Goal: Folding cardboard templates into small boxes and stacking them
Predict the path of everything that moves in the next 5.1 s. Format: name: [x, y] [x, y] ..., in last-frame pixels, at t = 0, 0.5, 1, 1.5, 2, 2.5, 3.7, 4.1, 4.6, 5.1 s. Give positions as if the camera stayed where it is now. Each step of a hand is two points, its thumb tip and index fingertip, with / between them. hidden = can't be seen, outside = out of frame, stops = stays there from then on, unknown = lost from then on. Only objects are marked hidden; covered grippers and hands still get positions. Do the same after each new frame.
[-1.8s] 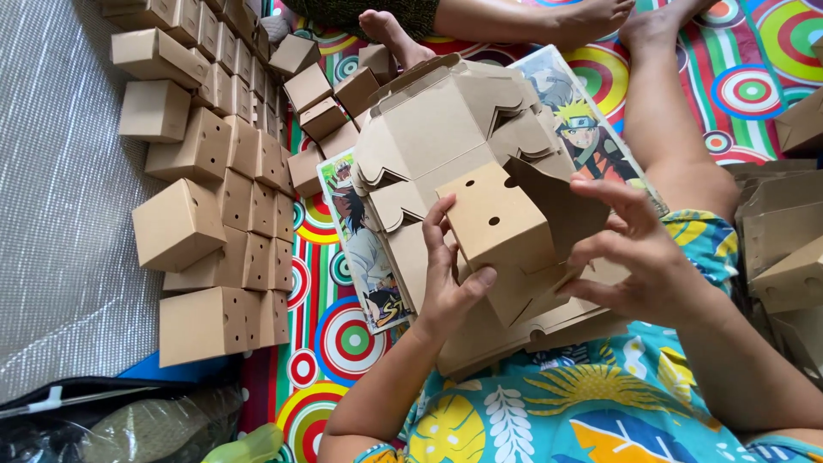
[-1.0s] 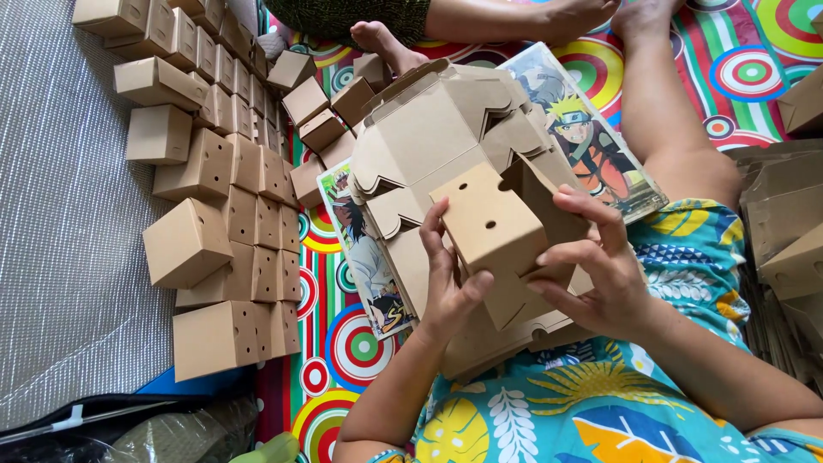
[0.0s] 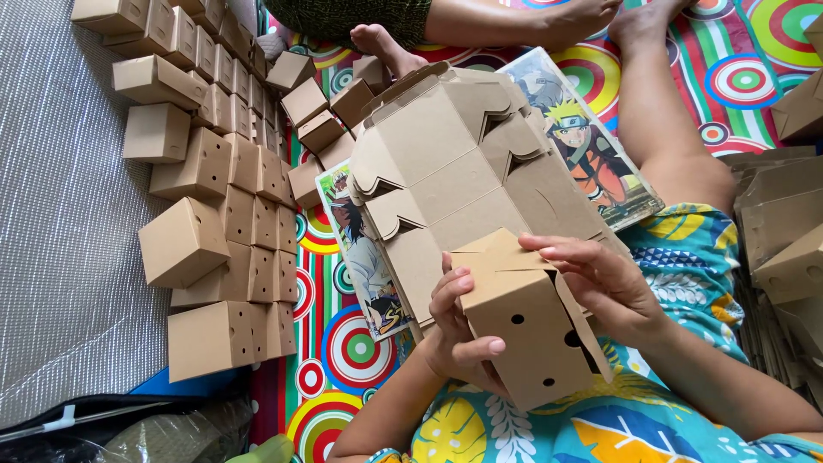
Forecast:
brown cardboard box with holes: [525, 319] [525, 315] [520, 307] [510, 279] [495, 283] [169, 327] [170, 283] [165, 286] [168, 275] [174, 276]
brown cardboard box with holes: [184, 242] [184, 242] [184, 242] [184, 242] [184, 242] [184, 242] [184, 213] stops
left hand: [530, 391]/[503, 345] [532, 389]/[506, 345] [535, 376]/[500, 326] [543, 352]/[503, 303] [504, 332]/[511, 314] [223, 320]/[181, 335] [273, 255]/[239, 229] [259, 247]/[214, 227] [202, 288]/[156, 303] [325, 279]/[273, 273]
right hand: [577, 283]/[545, 262] [574, 288]/[546, 258] [561, 284]/[524, 232] [563, 332]/[525, 227] [539, 334]/[528, 294] [555, 284]/[554, 232] [573, 280]/[565, 240] [578, 274]/[573, 235] [587, 263]/[585, 219] [596, 261]/[605, 200]

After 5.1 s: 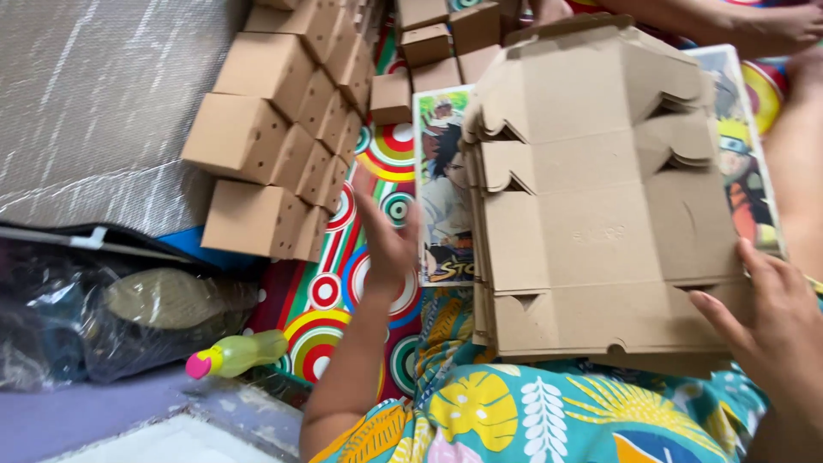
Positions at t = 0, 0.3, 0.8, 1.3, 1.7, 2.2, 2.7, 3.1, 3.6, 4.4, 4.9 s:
brown cardboard box template: [589, 203] [598, 203] [603, 218] [602, 216] [609, 212] [597, 205] [599, 201] [603, 202] [615, 239] [624, 228] [678, 247]
left hand: [413, 204]/[364, 175] [530, 290]/[507, 236] [606, 230]/[635, 183] [609, 212]/[624, 213] [659, 236]/[659, 236] [650, 261]/[672, 232] [651, 261]/[645, 259] [660, 257]/[653, 258] [650, 255]/[667, 241] [519, 260]/[523, 229] [567, 294]/[571, 211]
right hand: [701, 298]/[746, 240] [694, 298]/[734, 244] [712, 278]/[705, 250] [735, 354]/[755, 343] [720, 305]/[736, 301] [670, 237]/[692, 245] [709, 149]/[717, 129] [666, 203]/[667, 186] [663, 266]/[664, 253] [585, 351]/[583, 295] [735, 329]/[717, 321]

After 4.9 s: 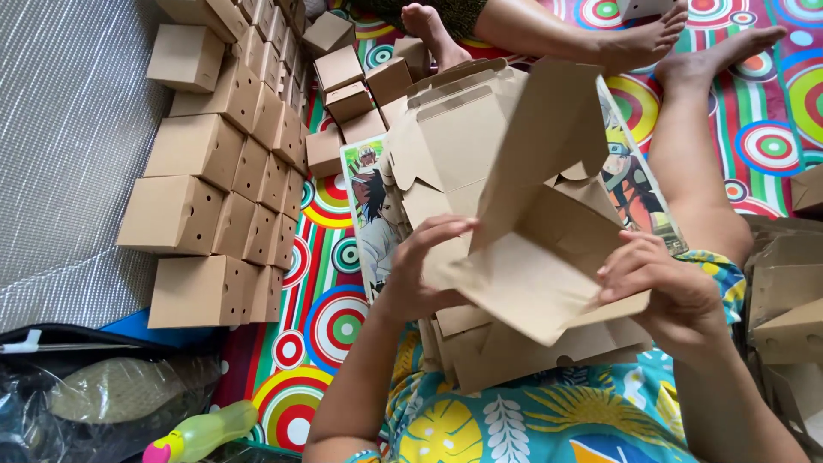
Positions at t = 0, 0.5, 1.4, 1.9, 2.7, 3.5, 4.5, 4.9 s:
brown cardboard box template: [547, 244] [607, 234] [633, 249] [587, 250] [587, 253] [595, 257] [575, 254] [571, 259]
left hand: [478, 304]/[462, 230] [535, 291]/[566, 257] [552, 315]/[651, 236] [574, 229]/[540, 170] [576, 342]/[600, 229] [588, 337]/[599, 240] [565, 252]/[544, 249] [568, 251]/[547, 257]
right hand: [618, 306]/[607, 302] [690, 297]/[682, 284] [752, 318]/[695, 302] [688, 332]/[660, 310] [647, 272]/[651, 269] [633, 263]/[657, 254] [619, 278]/[655, 266] [605, 281]/[639, 273]

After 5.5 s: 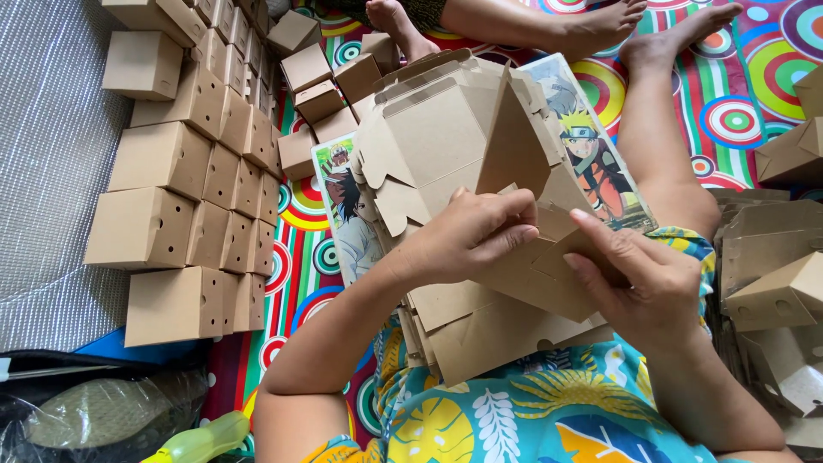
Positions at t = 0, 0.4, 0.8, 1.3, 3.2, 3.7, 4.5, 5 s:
brown cardboard box template: [540, 244] [539, 244] [536, 244] [538, 244] [555, 236] [529, 219] [530, 206] [481, 243]
left hand: [534, 231]/[522, 236] [533, 226]/[525, 234] [511, 206]/[509, 213] [529, 247]/[543, 230] [563, 403]/[588, 329] unknown
right hand: [577, 255]/[579, 216] [568, 260]/[582, 215] [572, 274]/[572, 220] [560, 276]/[569, 236] [572, 287]/[573, 263] [510, 305]/[508, 275] [582, 270]/[594, 258] [566, 310]/[574, 293]

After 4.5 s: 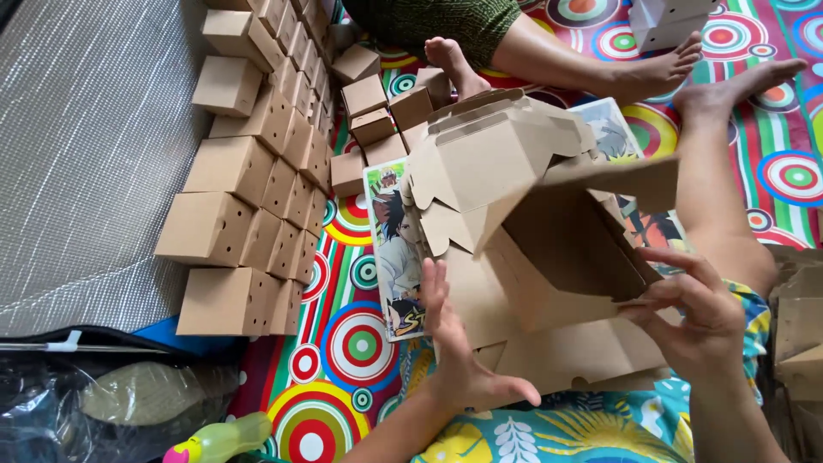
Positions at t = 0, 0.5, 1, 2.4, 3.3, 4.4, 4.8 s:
brown cardboard box template: [572, 244] [528, 273] [538, 304] [532, 261] [531, 271] [529, 242] [521, 251]
left hand: [538, 404]/[440, 294] [529, 368]/[473, 273] [529, 393]/[499, 298] [515, 308]/[463, 229] [502, 295]/[467, 231] [464, 221]/[513, 212] [466, 213]/[515, 222]
right hand: [622, 313]/[636, 303] [604, 351]/[613, 335] [647, 271]/[612, 266] [630, 290]/[614, 237] [607, 301]/[568, 258] [576, 294]/[591, 273] [569, 297]/[573, 231]

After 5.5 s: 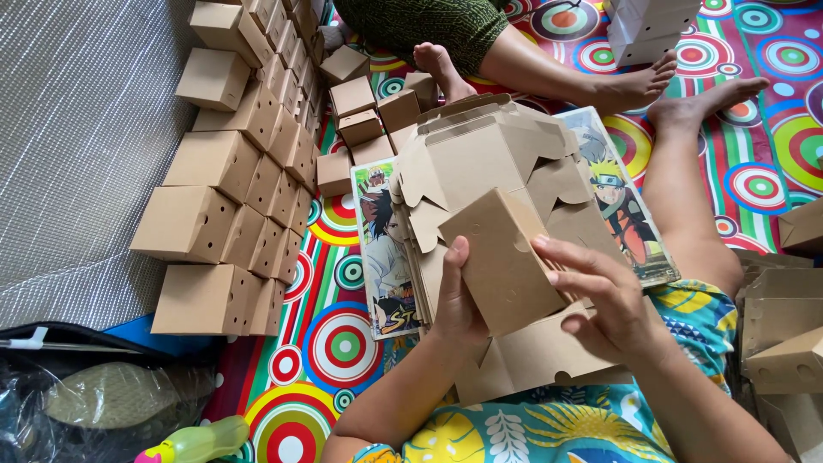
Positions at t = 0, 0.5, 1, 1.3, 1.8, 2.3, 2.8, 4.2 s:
brown cardboard box template: [505, 261] [523, 258] [166, 319] [164, 310] [312, 316] [303, 303] stops
flat brown cardboard template: [489, 186] [489, 186] [489, 186] [489, 186] [489, 186] [489, 186] [489, 186] [501, 258]
left hand: [466, 240]/[500, 229] [499, 378]/[428, 259] [226, 323]/[154, 352] [208, 322]/[145, 341] [340, 339]/[293, 339] [335, 310]/[303, 312] [428, 310]/[409, 275] [528, 262]/[529, 263]
right hand: [565, 331]/[547, 278] [554, 315]/[582, 280] [558, 307]/[578, 258] [576, 299]/[588, 249] [570, 298]/[580, 260] [627, 422]/[562, 375] outside [614, 337]/[619, 288]

